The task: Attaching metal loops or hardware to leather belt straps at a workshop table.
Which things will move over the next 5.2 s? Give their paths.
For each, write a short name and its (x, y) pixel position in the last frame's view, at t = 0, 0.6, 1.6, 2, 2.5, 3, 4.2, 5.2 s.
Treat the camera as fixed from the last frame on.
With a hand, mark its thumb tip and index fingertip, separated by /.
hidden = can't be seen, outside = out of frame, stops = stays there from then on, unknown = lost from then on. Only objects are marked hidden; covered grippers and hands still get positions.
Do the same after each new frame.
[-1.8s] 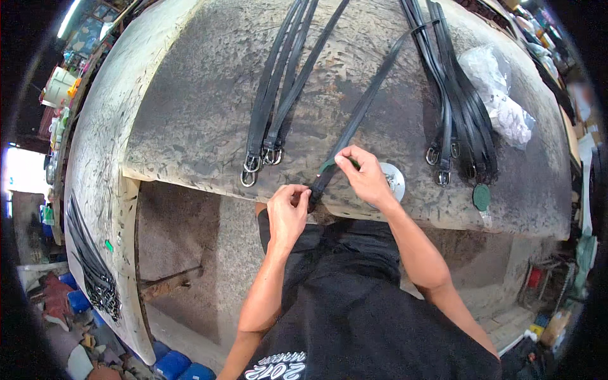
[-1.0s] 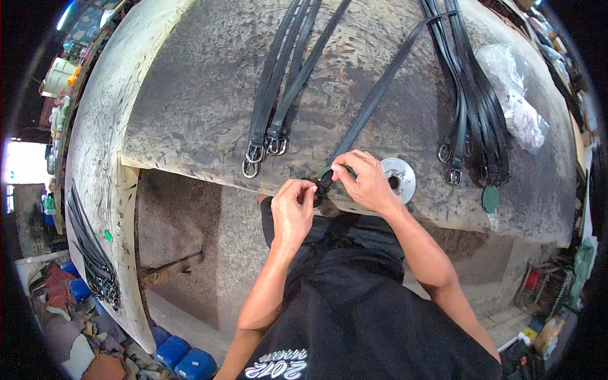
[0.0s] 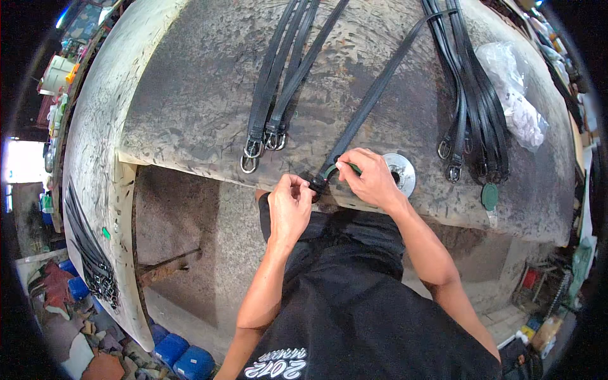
green strip with smoldering tip: (348, 166) (358, 151) (333, 186) (335, 184) (355, 174) (341, 189) (392, 181) (341, 162)
left hand: (304, 183)/(301, 186) (312, 190)/(314, 183) (302, 188)/(300, 185) (301, 187)/(295, 183) (319, 194)/(319, 186) (308, 192)/(306, 189) (309, 184)/(304, 170) (314, 183)/(313, 179)
right hand: (341, 165)/(343, 164) (357, 155)/(354, 152) (326, 188)/(327, 180) (331, 187)/(331, 180) (352, 177)/(353, 172) (338, 193)/(340, 187) (391, 182)/(390, 182) (345, 166)/(342, 160)

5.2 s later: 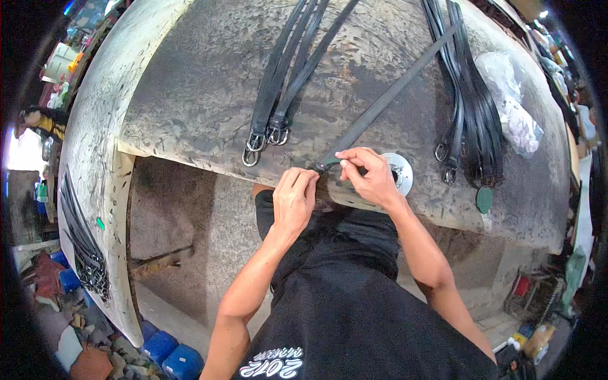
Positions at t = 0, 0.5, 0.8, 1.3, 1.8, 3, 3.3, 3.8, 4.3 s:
green strip with smoldering tip: (342, 160) (344, 166) (343, 161) (334, 161) (334, 162) (330, 167) (328, 168) (329, 169) (344, 152)
left hand: (314, 179)/(313, 175) (311, 178)/(310, 174) (310, 172)/(305, 166) (306, 172)/(303, 173) (306, 173)/(302, 174) (299, 177)/(300, 179) (298, 177)/(299, 180) (299, 178)/(300, 180) (269, 164)/(265, 166)
right hand: (346, 164)/(343, 158) (341, 169)/(342, 163) (344, 161)/(342, 159) (334, 165)/(335, 161) (334, 165)/(334, 161) (332, 168)/(332, 167) (327, 173)/(329, 167) (329, 171)/(330, 168) (347, 157)/(344, 157)

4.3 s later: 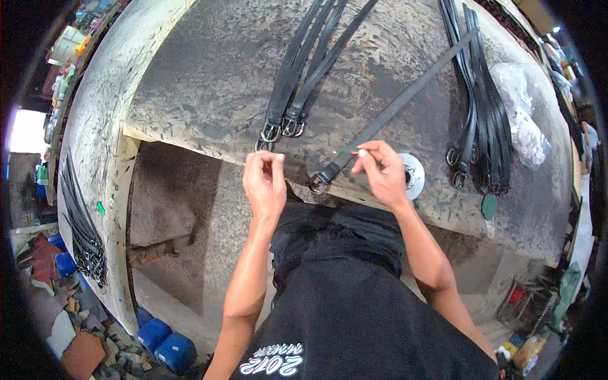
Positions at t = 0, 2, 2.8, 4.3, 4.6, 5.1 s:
black leather belt with buckle: (402, 100) (305, 82) (304, 27) (290, 65) stops
black leather belt with buckle: hidden hidden hidden (403, 86) (356, 108) (378, 80)
green strip with smoldering tip: (358, 150) (307, 46) (374, 64) (403, 76) (355, 88) (399, 173)
left hand: (281, 157)/(278, 158) (259, 237)/(265, 237) (257, 117)/(260, 115) (349, 177)/(342, 165) (301, 253)/(288, 237) (331, 176)/(321, 151)
right hand: (361, 155)/(358, 155) (309, 46)/(305, 53) (376, 65)/(370, 66) (411, 64)/(405, 68) (356, 79)/(353, 87) (400, 174)/(399, 171)

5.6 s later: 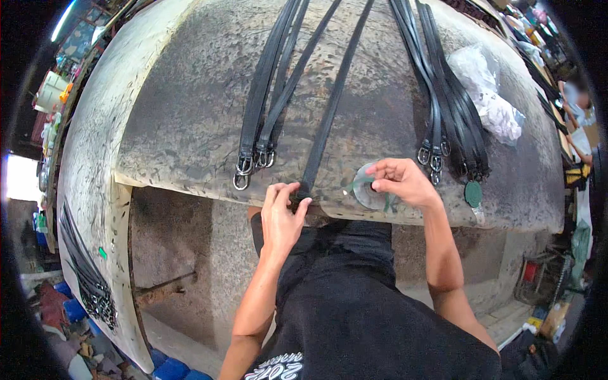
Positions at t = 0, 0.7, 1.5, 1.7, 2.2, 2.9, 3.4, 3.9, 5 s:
black leather belt with buckle: (333, 100) (331, 110) (331, 110) (330, 109) (331, 109) (330, 112) (330, 111) (328, 112) (325, 119)
green strip with smoldering tip: (371, 180) (326, 186) (347, 164) (349, 162) (319, 182) (322, 180) (346, 171) (334, 189) (326, 197)
left hand: (302, 200)/(295, 189) (301, 204)/(298, 194) (292, 201)/(284, 194) (303, 195)/(294, 192) (292, 197)/(291, 197) (288, 199)/(287, 197) (309, 210)/(314, 198) (301, 206)/(300, 201) (295, 207)/(291, 201)
right hand: (369, 187)/(369, 179) (332, 189)/(329, 183) (350, 169)/(345, 163) (353, 165)/(348, 159) (324, 185)/(321, 180) (327, 185)/(324, 179) (351, 176)/(348, 171) (339, 193)/(337, 186) (331, 202)/(329, 195)

